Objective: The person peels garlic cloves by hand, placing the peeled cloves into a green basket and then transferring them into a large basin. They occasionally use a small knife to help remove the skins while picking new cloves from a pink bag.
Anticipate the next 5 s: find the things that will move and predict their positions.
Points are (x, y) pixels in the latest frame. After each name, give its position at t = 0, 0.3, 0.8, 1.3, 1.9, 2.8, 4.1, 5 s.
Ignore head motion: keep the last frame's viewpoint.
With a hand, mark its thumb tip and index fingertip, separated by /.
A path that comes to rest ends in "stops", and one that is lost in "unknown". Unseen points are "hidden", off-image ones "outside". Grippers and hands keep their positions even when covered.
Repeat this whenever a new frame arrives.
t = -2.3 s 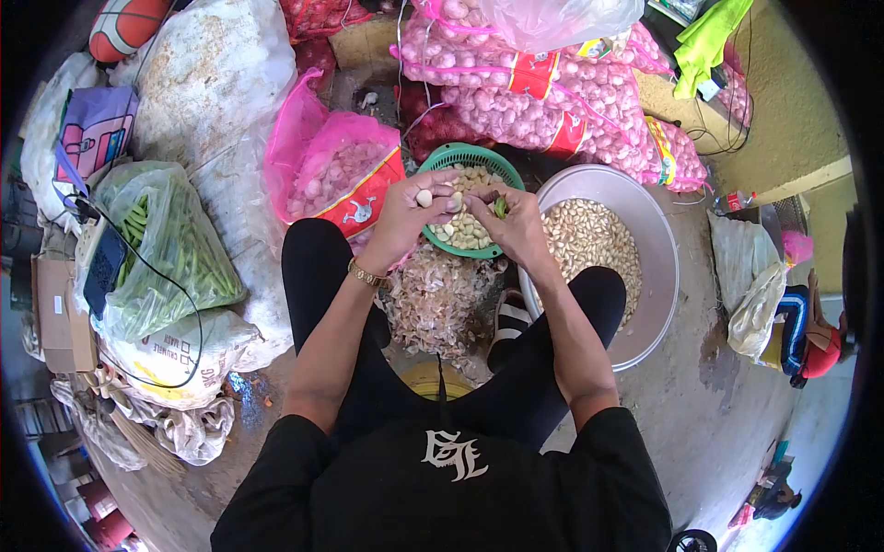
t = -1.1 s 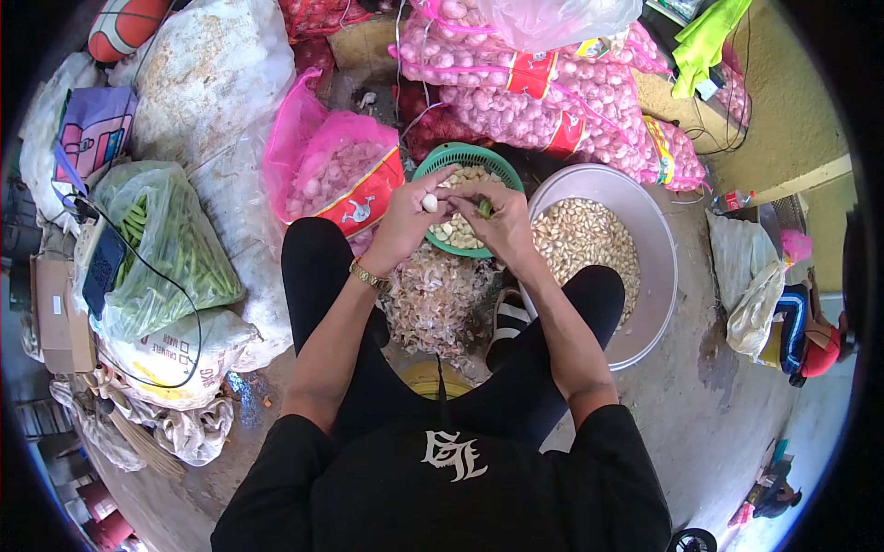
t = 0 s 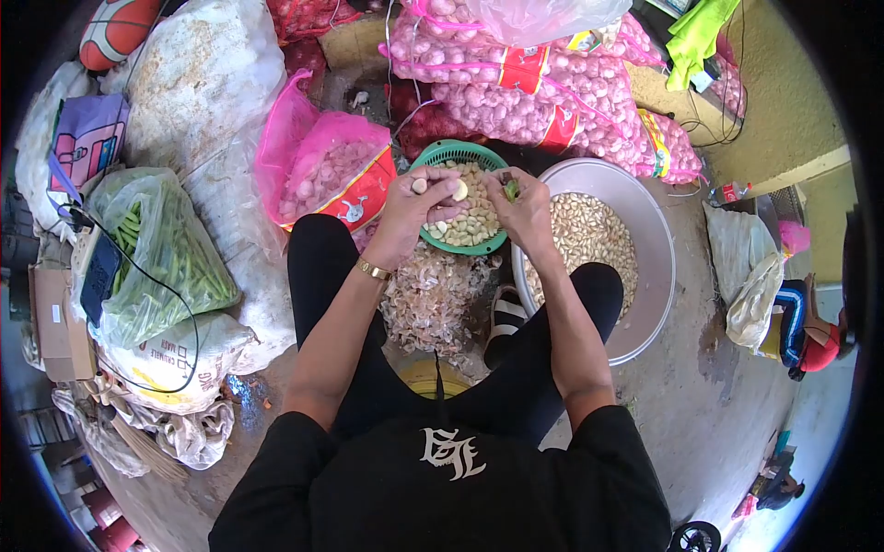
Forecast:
yellow utility knife: (511, 192) (521, 205) (487, 234) (482, 209) (483, 208) (472, 196) (529, 219) (487, 253)
garlic clove: (418, 185) (428, 167) (436, 175) (443, 183) (449, 186) (437, 190) (446, 193) (418, 182)
left hand: (454, 181)/(458, 177) (459, 161)/(457, 162) (454, 179)/(452, 172) (442, 185)/(445, 179) (448, 187)/(453, 184) (428, 188)/(432, 187) (436, 188)/(450, 183) (405, 172)/(421, 169)
right hand: (487, 182)/(490, 179) (489, 202)/(496, 202) (458, 233)/(461, 210) (456, 189)/(466, 180) (456, 190)/(473, 195) (442, 201)/(462, 185) (447, 205)/(467, 194) (449, 267)/(445, 250)

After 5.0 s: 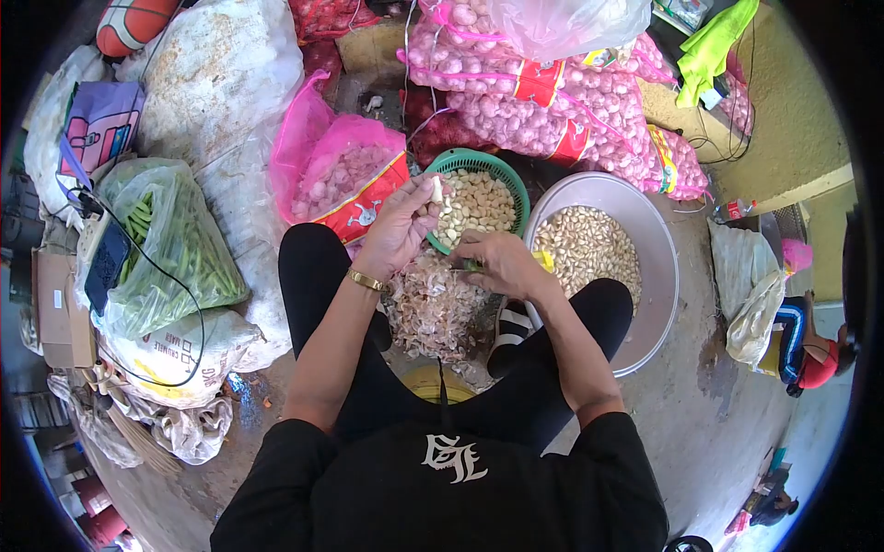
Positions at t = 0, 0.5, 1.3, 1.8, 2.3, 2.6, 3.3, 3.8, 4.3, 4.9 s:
yellow utility knife: (500, 262) (498, 217) (502, 211) (494, 247) (504, 216) (504, 216) (492, 245) (508, 220) (516, 240) (507, 231)
garlic clove: (437, 189) (457, 199) (462, 189) (448, 183) (460, 191) (464, 196) (448, 180) (461, 195) (463, 202) (458, 186)
left hand: (424, 179)/(440, 176) (451, 193)/(457, 186) (451, 190)/(461, 180) (442, 189)/(448, 171) (454, 197)/(453, 182) (462, 208)/(461, 190) (436, 184)/(445, 167) (454, 201)/(457, 184) (461, 210)/(463, 192) (446, 191)/(455, 173)
right hand: (462, 275)/(460, 257) (467, 203)/(463, 200) (474, 202)/(476, 202) (473, 251)/(473, 242) (465, 204)/(468, 198) (476, 197)/(476, 194) (466, 250)/(467, 240) (474, 206)/(476, 206) (484, 194)/(488, 202) (475, 233)/(474, 216)

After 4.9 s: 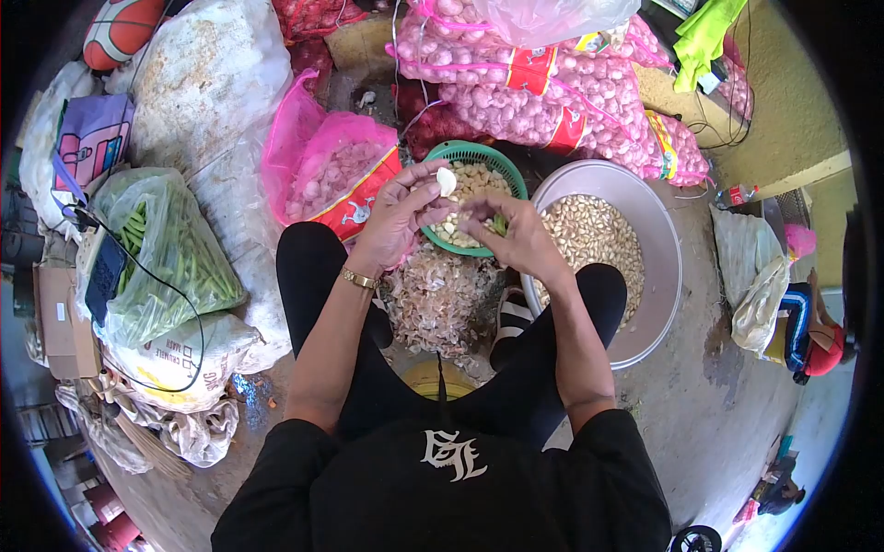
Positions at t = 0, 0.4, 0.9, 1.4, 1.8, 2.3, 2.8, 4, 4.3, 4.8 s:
yellow utility knife: (499, 225) (495, 216) (493, 217) (485, 218) (486, 207) (491, 200) (498, 238) (494, 246) (483, 247) (499, 213)
garlic clove: (446, 181) (440, 183) (442, 184) (438, 189) (443, 189) (446, 187) (431, 170) (440, 175) (434, 176) (452, 187)
left hand: (434, 186)/(444, 167) (431, 183)/(437, 169) (438, 182)/(442, 171) (438, 182)/(438, 178) (446, 190)/(449, 182) (443, 190)/(447, 177) (419, 171)/(438, 159) (429, 172)/(445, 163) (418, 170)/(445, 161) (437, 186)/(459, 182)
right hand: (466, 228)/(465, 211) (458, 205)/(457, 183) (461, 205)/(457, 188) (455, 208)/(451, 193) (457, 195)/(459, 186) (465, 187)/(461, 187) (471, 240)/(467, 232) (470, 246)/(462, 237) (461, 255)/(459, 245) (462, 204)/(465, 177)

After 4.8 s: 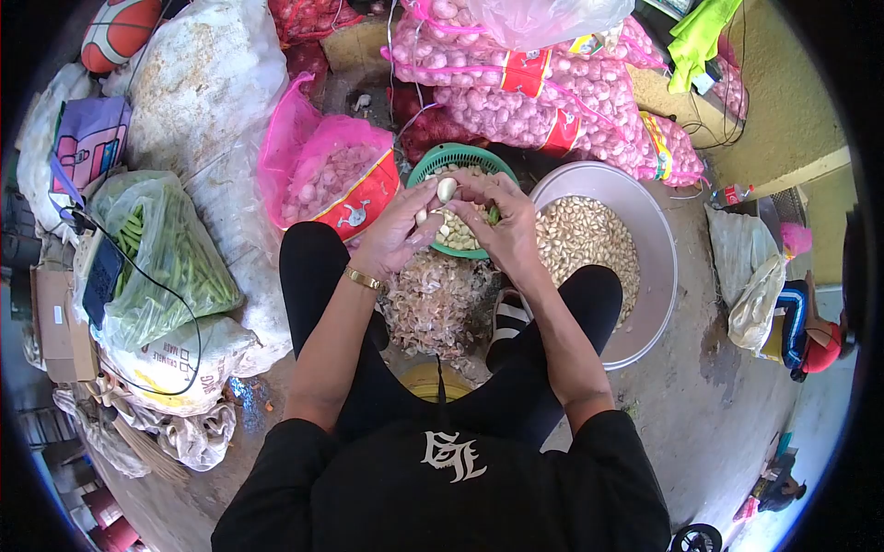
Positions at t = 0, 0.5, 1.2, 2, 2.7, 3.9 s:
yellow utility knife: (493, 215) (501, 208) (496, 244) (489, 208) stops
garlic clove: (421, 217) (431, 203) (453, 183) (455, 191) (454, 195) (461, 197)
left hand: (432, 188)/(454, 184) (409, 161)/(443, 166) (436, 188)/(446, 176) (440, 183)/(456, 178) (444, 188)/(459, 184) (454, 200)/(463, 191)
right hand: (456, 206)/(459, 179) (466, 197)/(476, 177) (472, 181)/(467, 186) (458, 200)/(471, 191) (457, 207)/(464, 199) (467, 204)/(481, 197)

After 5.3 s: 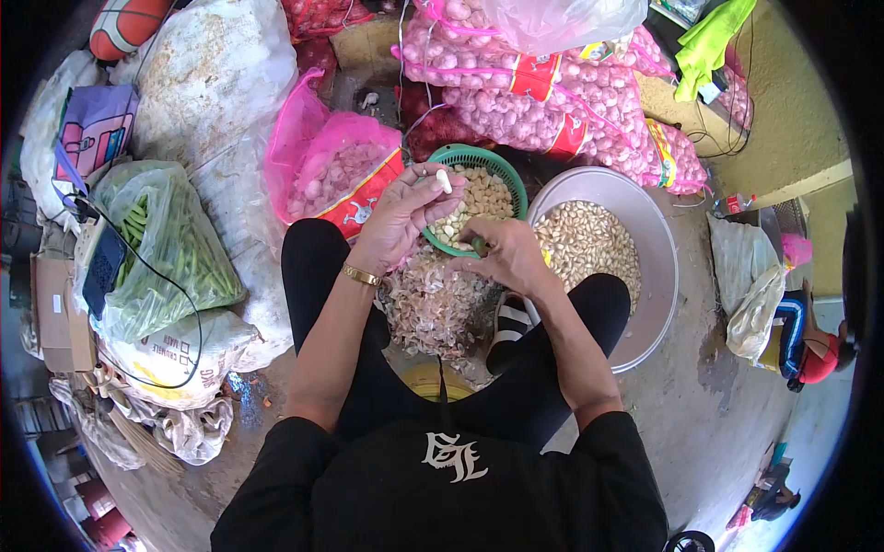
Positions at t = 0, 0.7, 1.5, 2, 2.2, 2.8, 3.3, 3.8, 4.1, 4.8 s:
yellow utility knife: (500, 248) (502, 211) (504, 205) (507, 203) (505, 198) (503, 201) (503, 200) (515, 206) (521, 208) (476, 280)
garlic clove: (443, 181) (461, 184) (464, 182) (468, 189) (466, 187) (463, 183) (467, 187) (461, 189) (450, 180) hidden
left hand: (434, 181)/(443, 170) (456, 191)/(458, 175) (458, 190)/(461, 169) (463, 202)/(468, 174) (461, 197)/(466, 172) (454, 191)/(458, 169) (454, 187)/(463, 178) (457, 193)/(466, 186) (447, 183)/(453, 172) (462, 178)/(471, 173)
right hand: (460, 256)/(476, 246) (473, 201)/(473, 191) (475, 190)/(474, 188) (478, 189)/(476, 191) (478, 186)/(477, 190) (471, 187)/(470, 191) (472, 187)/(474, 190) (485, 188)/(481, 192) (495, 194)/(493, 194) (460, 292)/(461, 269)

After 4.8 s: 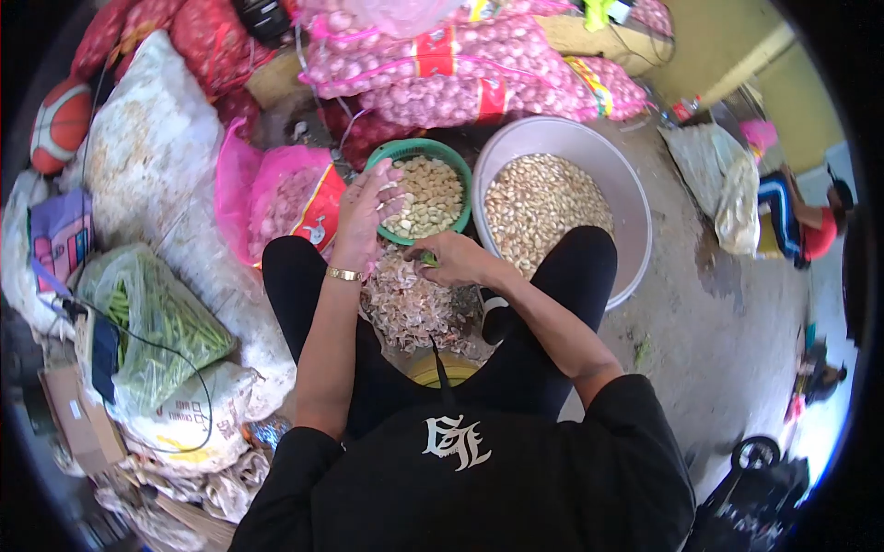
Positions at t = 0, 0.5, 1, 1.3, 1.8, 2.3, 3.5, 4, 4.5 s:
yellow utility knife: (430, 258) (552, 309) (632, 247) (597, 262) (596, 267) (602, 269) stops
left hand: (381, 169)/(390, 162) (490, 190)/(499, 188) (564, 219)/(564, 219) (556, 234)/(554, 234) (562, 229)/(566, 227) (573, 235)/(575, 232) (578, 245)/(566, 245) (580, 235)/(574, 243) (582, 254)/(575, 249)
right hand: (417, 273)/(413, 253) (512, 277)/(511, 261) (623, 237)/(615, 229) (593, 251)/(598, 247) (592, 259)/(596, 256) (600, 258)/(603, 258) stops

